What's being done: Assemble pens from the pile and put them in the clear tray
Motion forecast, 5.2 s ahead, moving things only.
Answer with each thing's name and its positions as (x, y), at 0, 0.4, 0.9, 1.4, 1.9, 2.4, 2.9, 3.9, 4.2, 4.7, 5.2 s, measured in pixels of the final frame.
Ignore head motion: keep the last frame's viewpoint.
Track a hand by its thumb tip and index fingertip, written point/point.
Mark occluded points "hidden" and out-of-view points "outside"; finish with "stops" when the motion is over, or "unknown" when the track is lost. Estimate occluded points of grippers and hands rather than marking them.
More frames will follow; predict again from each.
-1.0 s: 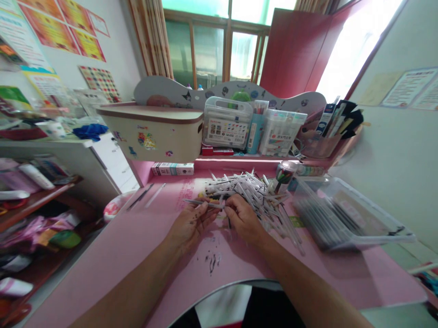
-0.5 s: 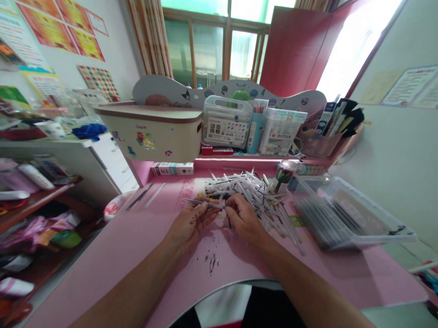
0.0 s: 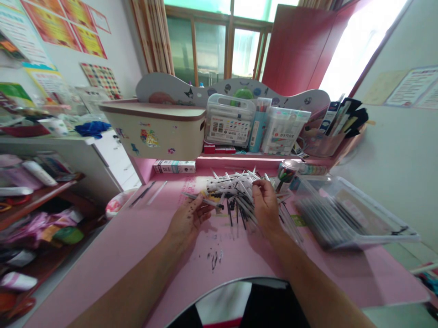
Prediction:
translucent white gel pen: (205, 201) (200, 202) (203, 208) (209, 212) (211, 214) (213, 216) (214, 217) (225, 222) (228, 217) (230, 216) (229, 214)
left hand: (203, 198)/(204, 197) (200, 198)/(202, 200) (206, 198)/(208, 200) (217, 204)/(218, 204) (220, 207)/(221, 206) (220, 209)/(221, 207) (221, 210)/(222, 207) (235, 219)/(235, 224) (236, 220)/(234, 227) (232, 220)/(239, 223) (232, 220)/(236, 221)
right hand: (257, 186)/(254, 184) (268, 180)/(269, 177) (257, 193)/(251, 187) (255, 196)/(247, 191) (255, 196)/(250, 196) (256, 198)/(254, 199) (257, 200)/(255, 202) (244, 196)/(243, 193) (238, 202)/(238, 199) (235, 197)/(236, 205) (233, 197)/(234, 204)

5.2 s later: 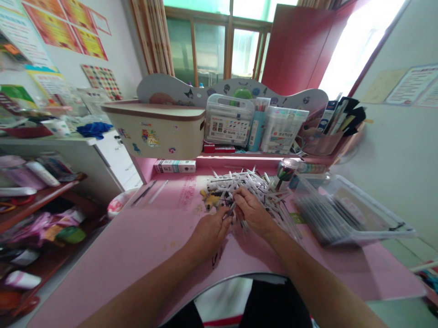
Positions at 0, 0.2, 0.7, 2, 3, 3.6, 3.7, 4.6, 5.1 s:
translucent white gel pen: (229, 211) (230, 212) (254, 184) hidden hidden hidden hidden hidden hidden
translucent white gel pen: hidden hidden hidden hidden (227, 204) (211, 206) (210, 207) (200, 199) (202, 199)
left hand: (232, 217)/(236, 218) (233, 218)/(237, 216) (224, 206)/(228, 203) (215, 200)/(218, 198) (224, 207)/(224, 205) (212, 201)/(214, 206) (210, 200)/(212, 205) (198, 197)/(198, 196) (204, 197)/(203, 196)
right hand: (233, 195)/(234, 202) (232, 195)/(233, 202) (262, 178)/(263, 176) (279, 189)/(278, 190) (238, 218)/(241, 222) (248, 200)/(249, 204) (250, 200)/(248, 204) (249, 215)/(251, 217) (243, 217)/(246, 219)

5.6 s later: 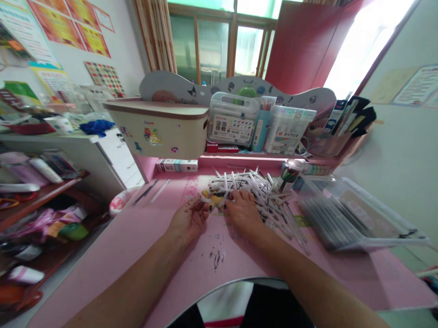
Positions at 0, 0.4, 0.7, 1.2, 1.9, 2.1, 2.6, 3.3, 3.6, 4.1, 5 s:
translucent white gel pen: (200, 200) (200, 202) (206, 202) (208, 202) (208, 202) (208, 201) (208, 200) (209, 201) (209, 202) (209, 201) (205, 202)
left hand: (200, 197)/(200, 198) (200, 198)/(201, 199) (204, 198)/(206, 197) (210, 201)/(211, 198) (211, 201)/(211, 198) (211, 202)/(211, 198) (213, 202)/(212, 196) (214, 202)/(214, 197) (214, 202)/(215, 198) (218, 203)/(217, 198) (209, 199)/(210, 199)
right hand: (225, 209)/(225, 207) (224, 211)/(224, 210) (231, 212)/(227, 210) (231, 208)/(233, 204) (229, 207)/(230, 205) (228, 206)/(230, 206) (230, 204)/(230, 207) (233, 205)/(231, 207) (233, 204)/(232, 210) (232, 203)/(234, 211) (258, 186)/(257, 184)

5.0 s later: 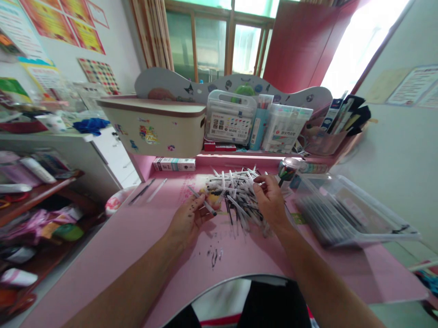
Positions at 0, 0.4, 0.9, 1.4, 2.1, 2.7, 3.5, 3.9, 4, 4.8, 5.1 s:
translucent white gel pen: (203, 200) (206, 202) (215, 210) (224, 211) (227, 210) (229, 204) (365, 203) hidden hidden hidden hidden
left hand: (206, 197)/(207, 197) (212, 203)/(213, 203) (220, 208)/(223, 210) (229, 213)/(230, 214) (229, 215)/(235, 215) (229, 212)/(236, 212) (221, 207)/(218, 195) (220, 206)/(217, 195) (220, 206)/(216, 195) (220, 208)/(222, 206) (228, 209)/(226, 205)
right hand: (256, 184)/(254, 182) (252, 192)/(248, 193) (247, 195)/(244, 195) (242, 196)/(241, 195) (234, 195)/(233, 203) (233, 198)/(231, 199) (353, 181)/(350, 176) (345, 189)/(338, 180) (342, 184)/(336, 175) (241, 206)/(241, 207) (231, 211)/(232, 211)

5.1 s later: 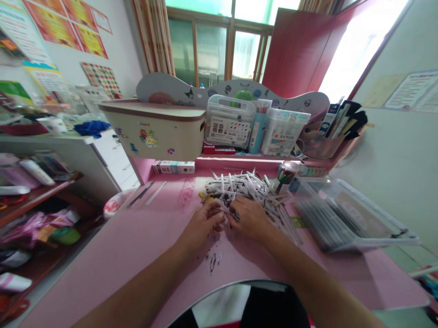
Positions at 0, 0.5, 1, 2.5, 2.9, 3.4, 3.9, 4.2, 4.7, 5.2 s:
translucent white gel pen: (226, 210) (217, 214) (207, 207) (191, 199) (191, 199) (193, 199) (204, 201) stops
left hand: (227, 213)/(225, 208) (215, 204)/(214, 209) (203, 196)/(203, 202) (186, 194)/(186, 197) (187, 195)/(187, 198) (188, 196)/(188, 199) (195, 197)/(196, 196) stops
right hand: (230, 215)/(231, 214) (241, 230)/(243, 228) (243, 226)/(241, 227) (209, 230)/(202, 212) (214, 227)/(209, 225) (210, 225)/(211, 224) (225, 209)/(224, 209) (228, 211)/(226, 210) stops

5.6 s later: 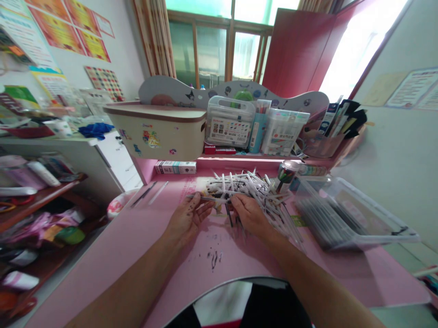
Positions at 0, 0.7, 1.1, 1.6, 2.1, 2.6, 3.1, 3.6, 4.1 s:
translucent white gel pen: (209, 200) (209, 200) (209, 199) (209, 199) (206, 201) (196, 212) (204, 217) (210, 225) (216, 223)
clear pen cap: hidden hidden hidden hidden hidden hidden hidden (240, 191) (233, 198)
left hand: (201, 196)/(201, 196) (203, 195)/(201, 197) (203, 196)/(202, 197) (204, 195)/(202, 197) (201, 194)/(201, 194) (203, 196)/(208, 197) (213, 203)/(217, 205) (221, 212)/(224, 211) (229, 214)/(229, 212)
right hand: (230, 200)/(229, 208) (232, 201)/(229, 205) (232, 203)/(230, 205) (232, 207)/(231, 207) (244, 193)/(239, 195) (257, 194)/(250, 195) (235, 200)/(230, 201) (241, 193)/(237, 188) (234, 197)/(232, 191)

